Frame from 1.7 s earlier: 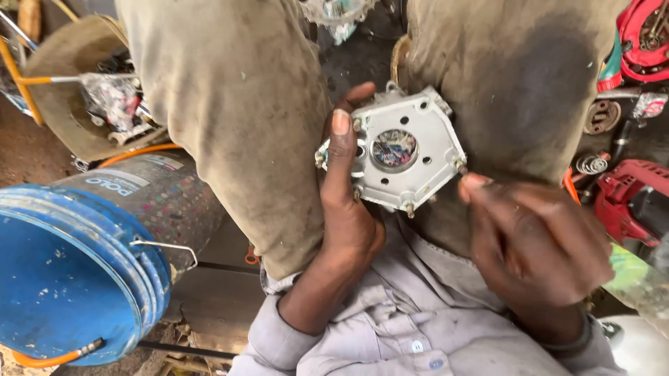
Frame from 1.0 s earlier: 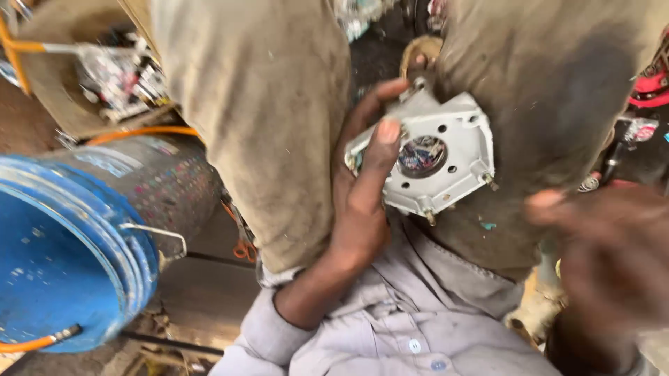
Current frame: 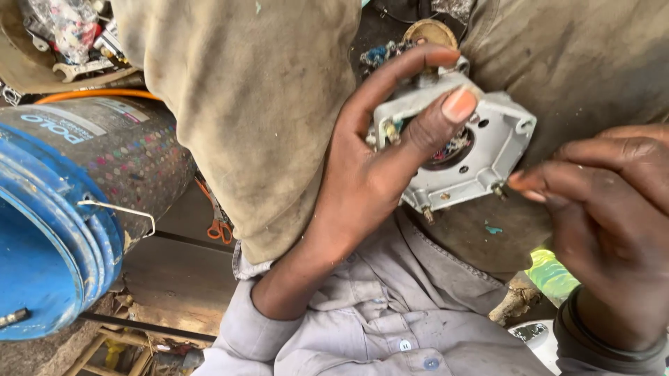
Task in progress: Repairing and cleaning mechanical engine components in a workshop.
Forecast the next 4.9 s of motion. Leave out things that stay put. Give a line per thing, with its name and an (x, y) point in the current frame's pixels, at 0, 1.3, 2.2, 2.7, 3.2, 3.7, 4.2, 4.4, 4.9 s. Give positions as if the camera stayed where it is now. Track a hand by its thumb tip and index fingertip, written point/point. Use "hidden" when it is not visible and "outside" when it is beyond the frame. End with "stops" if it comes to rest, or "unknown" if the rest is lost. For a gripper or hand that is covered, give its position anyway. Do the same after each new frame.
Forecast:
silver engine crankcase with studs: (450, 138) (446, 146) (437, 139) (444, 139) (453, 141) (462, 147) (482, 160) (459, 139) (461, 170)
small thin scraper blade: (506, 183) (497, 177) (497, 192) (484, 201) (470, 210) (473, 220) (490, 142) (496, 121) (499, 111)
left hand: (458, 113)/(452, 79) (449, 114)/(444, 77) (421, 97)/(433, 74) (404, 100)/(415, 67) (396, 108)/(416, 64) (401, 111)/(426, 63) (368, 157)/(404, 60) (327, 181)/(367, 50) (429, 261)/(358, 116)
right hand: (538, 168)/(533, 178) (525, 165)/(519, 171) (518, 194)/(526, 192) (493, 208)/(496, 202) (492, 217)/(500, 214) (502, 230)/(503, 225) (492, 162)/(497, 148) (512, 141)/(516, 141) (512, 118)/(519, 105)

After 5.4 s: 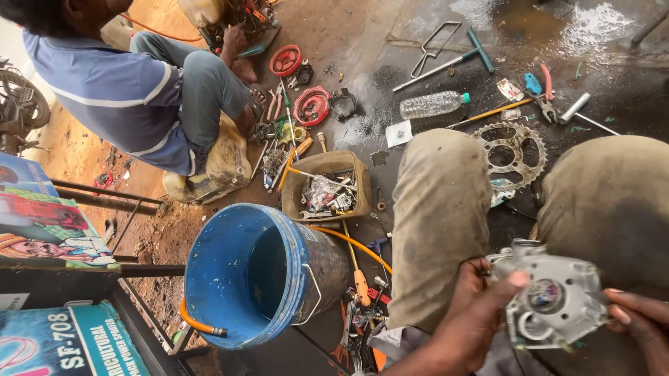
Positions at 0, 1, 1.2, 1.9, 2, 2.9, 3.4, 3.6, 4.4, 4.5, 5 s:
silver engine crankcase with studs: (546, 294) (505, 274) (509, 265) (515, 253) (511, 250) (512, 248) (511, 251) (511, 253) stops
small thin scraper blade: (600, 299) (579, 290) (580, 284) (575, 259) (572, 262) (572, 258) (571, 263) (569, 265) (568, 266) stops
left hand: (517, 277)/(500, 259) (458, 246)/(498, 240) (470, 238)/(503, 237) (482, 220)/(504, 222) (483, 218)/(504, 222) (485, 217)/(507, 223) (484, 218)/(507, 221) (486, 218)/(508, 222) (485, 219)/(510, 227) (486, 221)/(510, 228) (481, 221)/(503, 226)
right hand: (616, 301)/(612, 292) (611, 306)/(606, 281) (613, 302)/(603, 275) (596, 271)/(601, 246) (592, 273)/(594, 250) (598, 271)/(595, 248) (597, 279)/(595, 255) (591, 280)/(592, 256) (599, 288)/(595, 260) (596, 287)/(589, 258) (586, 280)/(589, 262)

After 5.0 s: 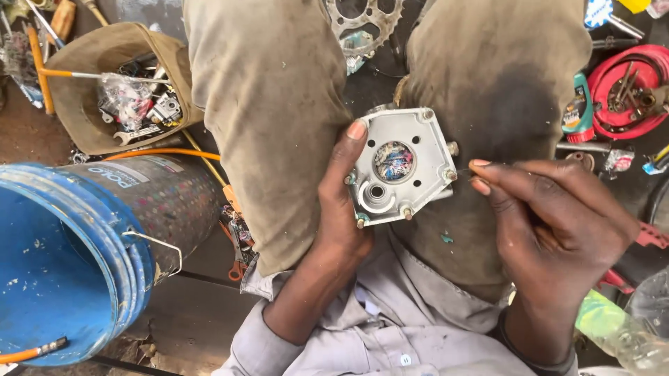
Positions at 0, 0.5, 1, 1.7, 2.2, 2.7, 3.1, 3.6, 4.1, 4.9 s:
silver engine crankcase with studs: (395, 163) (394, 163) (394, 165) (389, 170) (377, 166) (377, 160) (377, 168) (381, 177) (390, 193) (382, 184)
small thin scraper blade: (465, 171) (460, 173) (462, 177) (454, 183) (444, 173) (446, 175) (457, 185) (473, 197) (490, 211) (446, 209)
left hand: (354, 131)/(385, 122) (351, 129)/(384, 122) (352, 129)/(383, 116) (346, 148)/(367, 126) (332, 147)/(351, 124) (334, 145)/(354, 119) (330, 148)/(350, 121) (336, 153)/(357, 124) (360, 169)/(365, 133) (375, 161)/(376, 135)
right hand: (491, 178)/(496, 159) (477, 173)/(487, 160) (478, 177)/(485, 161) (466, 196)/(476, 185) (451, 177)/(456, 174) (469, 198)/(470, 181) (453, 210)/(440, 207) (448, 232)/(431, 224) (515, 210)/(513, 207) (470, 195)/(454, 199)

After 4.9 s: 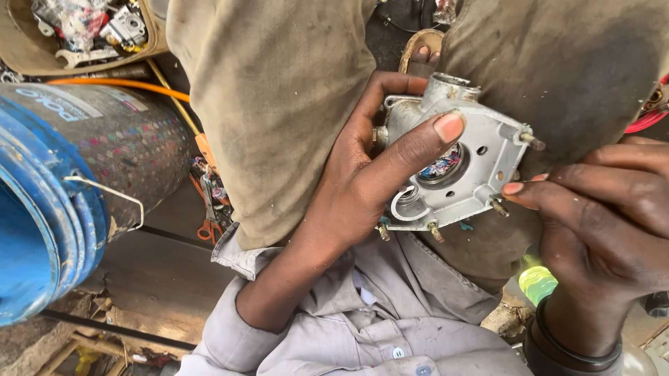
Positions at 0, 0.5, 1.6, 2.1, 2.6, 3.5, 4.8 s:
silver engine crankcase with studs: (444, 157) (445, 154) (438, 155) (435, 162) (441, 147) (460, 168) (455, 159)
small thin scraper blade: (500, 195) (508, 197) (497, 199) (492, 203) (501, 204) (518, 207) hidden
left hand: (453, 125)/(438, 93) (456, 124)/(440, 95) (447, 127)/(430, 99) (448, 132)/(428, 106) (445, 131)/(427, 100) (447, 123)/(435, 96) (438, 125)/(422, 94)
right hand: (530, 181)/(518, 185) (539, 192)/(527, 195) (522, 195)/(515, 193) (544, 219)/(514, 185) (557, 242)/(564, 231) (525, 214)/(538, 208) (497, 244)/(488, 232)

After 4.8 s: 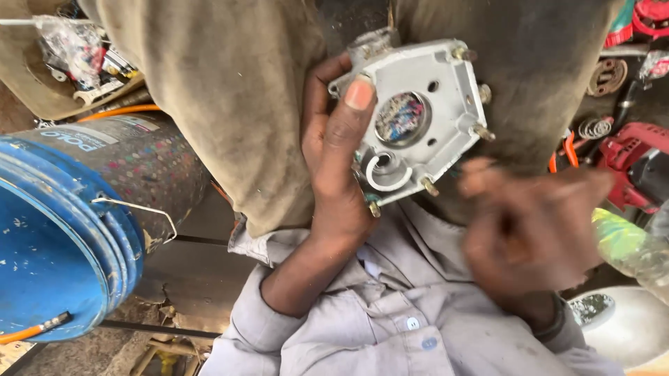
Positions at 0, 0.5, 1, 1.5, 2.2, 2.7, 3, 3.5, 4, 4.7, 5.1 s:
silver engine crankcase with studs: (405, 118) (412, 122) (409, 116) (410, 115) (424, 115) (422, 113) (419, 115) (413, 119) (406, 116) (404, 113) (398, 118)
small thin scraper blade: hidden (444, 184) (446, 176) (444, 181) (448, 181) (451, 181) (453, 179) (446, 180) (450, 173) (448, 191) (447, 203)
left hand: (362, 85)/(364, 57) (362, 92)/(370, 65) (350, 94)/(368, 69) (358, 99)/(365, 65) (374, 95)/(374, 52) (370, 94)/(370, 55) (368, 97)/(366, 58) (378, 104)/(363, 55) (361, 105)/(361, 61) (358, 108)/(360, 67) (353, 113)/(350, 80)
right hand: (487, 199)/(472, 188) (458, 189)/(468, 179) (461, 181)/(473, 171) (464, 187)/(468, 177) (485, 196)/(478, 187) (462, 199)/(467, 187) (470, 190)/(478, 180) (478, 185)/(466, 180) (471, 177)/(468, 172) (468, 196)/(456, 192) (466, 207)/(464, 211)

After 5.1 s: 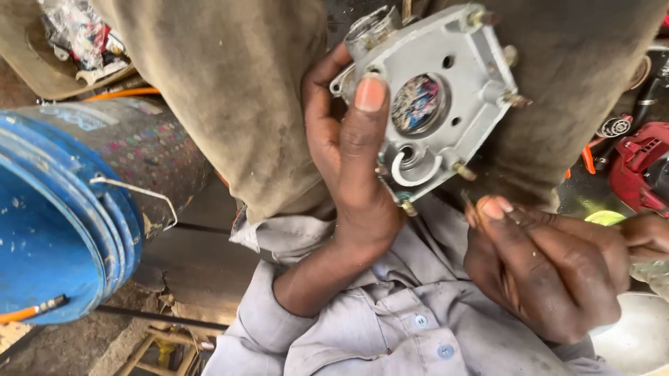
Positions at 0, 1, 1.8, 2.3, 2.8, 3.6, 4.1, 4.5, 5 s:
silver engine crankcase with studs: (420, 102) (414, 106) (423, 108) (436, 103) (443, 109) (459, 65) (455, 75) (436, 78) (419, 68)
small thin scraper blade: (467, 201) (461, 181) (423, 212) hidden hidden (515, 164) (484, 177) (450, 187) (439, 187)
left hand: (370, 94)/(366, 58) (365, 104)/(360, 70) (364, 109)/(362, 68) (375, 112)/(364, 60) (383, 102)/(365, 55) (386, 93)/(357, 20) (403, 166)/(342, 31) (369, 127)/(338, 29) (336, 108)/(338, 28)
right hand: (488, 206)/(488, 211) (489, 190)/(491, 177) (470, 204)/(482, 201) (433, 229)/(436, 233) (450, 226)/(457, 237) (563, 185)/(591, 168) (536, 196)/(524, 168) (489, 193)/(477, 181) (463, 200)/(478, 180)

